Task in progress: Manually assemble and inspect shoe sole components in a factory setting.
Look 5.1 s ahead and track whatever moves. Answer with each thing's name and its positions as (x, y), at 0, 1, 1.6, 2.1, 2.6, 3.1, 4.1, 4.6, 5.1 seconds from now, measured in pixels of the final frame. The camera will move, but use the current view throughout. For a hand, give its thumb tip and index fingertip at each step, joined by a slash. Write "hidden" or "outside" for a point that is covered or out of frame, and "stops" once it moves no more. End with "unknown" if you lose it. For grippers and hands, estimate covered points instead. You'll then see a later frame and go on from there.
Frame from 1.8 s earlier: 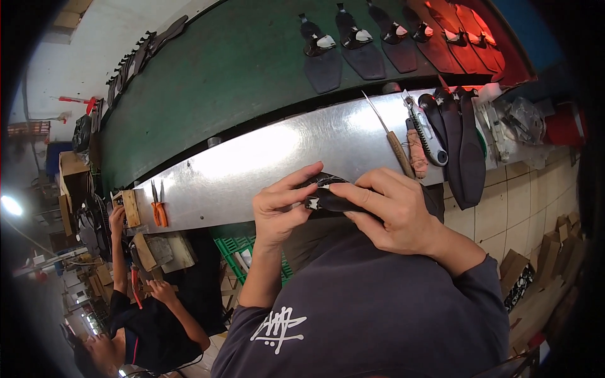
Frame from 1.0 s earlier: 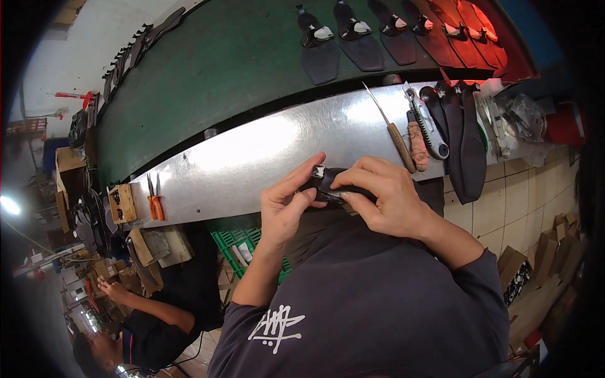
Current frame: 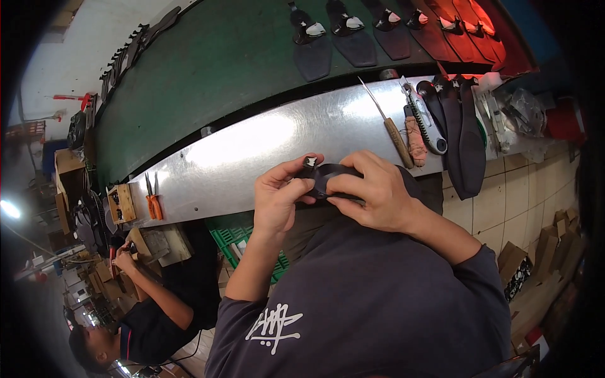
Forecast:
black shoe sole with heel: (338, 180) (327, 192) (333, 193) (313, 133) (296, 132) (324, 117) (329, 168) (264, 105) (273, 116)
wooden-handled awl: (389, 125) (389, 125) (389, 125) (389, 125) (366, 130) (329, 183) stops
left hand: (308, 183)/(312, 158) (313, 186)/(326, 175) (324, 183)/(321, 183) (255, 169)/(261, 163) (267, 171)/(282, 163) (289, 155)/(302, 158) (226, 194)/(295, 168) (256, 150)/(297, 153) (251, 156)/(305, 156)
right hand: (339, 198)/(337, 189) (342, 195)/(350, 187) (341, 195)/(340, 181) (364, 126)/(364, 102) (368, 137)/(354, 121) (336, 186)/(320, 161) (337, 196)/(328, 194) (337, 189)/(327, 175) (337, 187)/(339, 185)

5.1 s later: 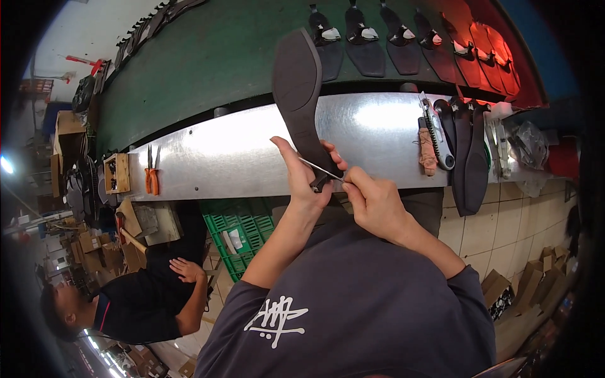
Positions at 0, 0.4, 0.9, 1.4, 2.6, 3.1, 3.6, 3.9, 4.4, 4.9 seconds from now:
black shoe sole with heel: (301, 104) (313, 113) (329, 129) (203, 121) (174, 138) (174, 138) hidden hidden hidden hidden
wooden-handled awl: (340, 180) (332, 203) (340, 178) (371, 116) (403, 117) (409, 130) stops
black shoe sole: (328, 54) (328, 54) (328, 54) (328, 54) (316, 56) (400, 157) (368, 178) (366, 183) (367, 185) (372, 188)
black high heel piece with white face: (326, 36) (326, 36) (326, 36) (326, 36) (307, 42) (342, 160) (324, 171) (327, 173) stops
left hand: (268, 141)/(323, 149) (277, 130)/(327, 147) (322, 149)/(334, 154) (195, 145)/(188, 140) (305, 50)/(301, 37) (328, 169)/(329, 148) (321, 178)/(320, 153) (322, 181)/(321, 155) (323, 183)/(321, 157) (324, 190)/(326, 166)
right hand: (349, 184)/(353, 183) (345, 207)/(348, 202) (326, 190)/(318, 160) (374, 136)/(368, 113) (414, 130)/(416, 107) (407, 143)/(401, 125) (372, 201)/(370, 158) (372, 201)/(368, 169) stops

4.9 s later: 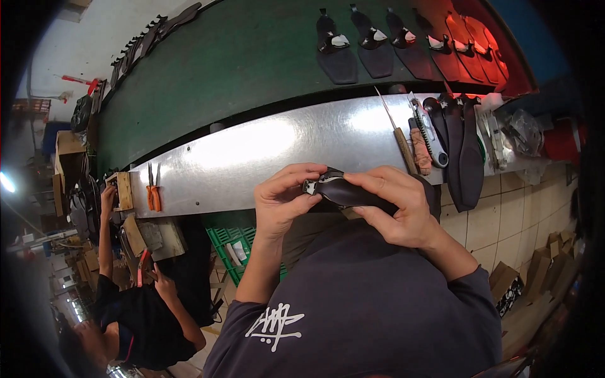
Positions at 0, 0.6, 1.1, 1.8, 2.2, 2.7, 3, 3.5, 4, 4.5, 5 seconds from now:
wooden-handled awl: (398, 132) (398, 132) (398, 132) (398, 132) (398, 132) (398, 132) (398, 132) (398, 132) (398, 132) (398, 132) (386, 123)
black shoe sole: (361, 194) (360, 196) (360, 194) (358, 190) (356, 188) (352, 187) (351, 196) (342, 201) (342, 204) (338, 187) (297, 137)
black high heel piece with white face: (321, 182) (327, 188) (328, 185) (322, 180) (321, 177) (318, 184) (318, 187) (325, 196) (322, 198) (295, 202) (276, 185)
left hand: (317, 199)/(316, 175) (313, 204)/(323, 180) (317, 199)/(328, 176) (321, 191)/(327, 164) (321, 187)/(324, 159) (312, 184)/(317, 155) (309, 186)/(320, 163) (326, 193)/(338, 181) (332, 189)/(335, 188) (294, 181)/(298, 179) (269, 171)/(275, 164)
right hand: (363, 207)/(353, 176) (360, 209)/(352, 181) (357, 203)/(348, 174) (355, 207)/(348, 196) (350, 206)/(349, 194) (349, 209)/(347, 196) (352, 199)/(355, 187) (348, 200)/(359, 195) (347, 201)/(351, 191) (359, 173)/(361, 154) (390, 134)/(385, 117)

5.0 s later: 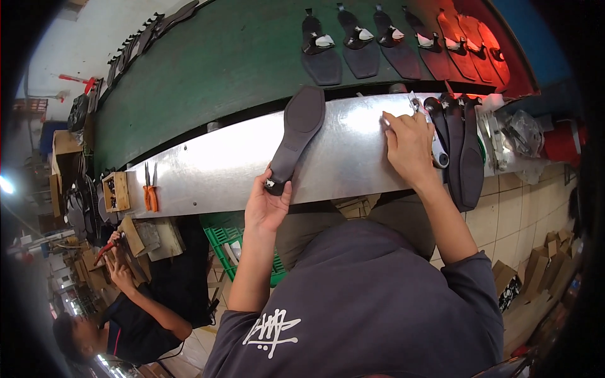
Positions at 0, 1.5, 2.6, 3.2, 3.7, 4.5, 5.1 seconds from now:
wooden-handled awl: (386, 123) (336, 194) (320, 191) (311, 232) (356, 208) (346, 186) (340, 183)
black shoe sole: (296, 137) (343, 150) (276, 139) (295, 140) (279, 141) (277, 133) (263, 142)
black high heel piece with white face: (274, 185) (285, 201) (302, 193) (305, 191) (314, 180) (325, 172) (330, 178)
left hand: (267, 171)/(274, 164) (250, 178)/(294, 181) (251, 159)/(299, 155) (261, 151)/(309, 158) (301, 160)/(314, 149) (315, 173)/(306, 143) (328, 190)/(303, 145)
right hand: (389, 134)/(385, 116) (338, 196)/(319, 181) (332, 197)/(333, 194) (327, 237)/(326, 233) (344, 186)/(329, 159) (346, 183)/(332, 160) (343, 185)/(326, 168)

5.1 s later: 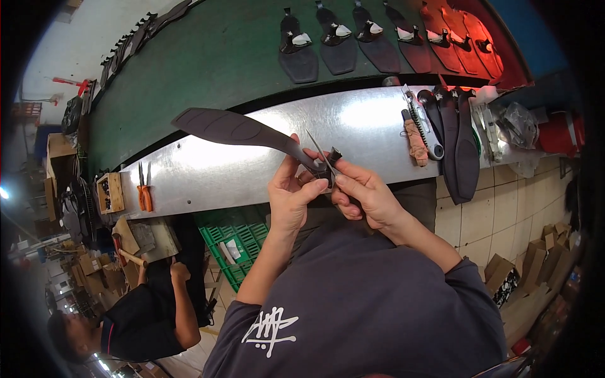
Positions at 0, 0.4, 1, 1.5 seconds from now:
wooden-handled awl: (337, 175) (356, 170) (373, 111) (371, 108)
black shoe sole: (257, 135) (234, 136) (171, 158) (171, 158)
black high heel piece with white face: (326, 168) (293, 172) (181, 184) (181, 184)
left hand: (324, 183)/(298, 138) (286, 183)/(269, 145) (250, 85)/(230, 72) (303, 58)/(288, 51)
right hand: (339, 177)/(322, 161) (352, 157)/(330, 149) (382, 122)/(376, 108) (380, 131)/(375, 111)

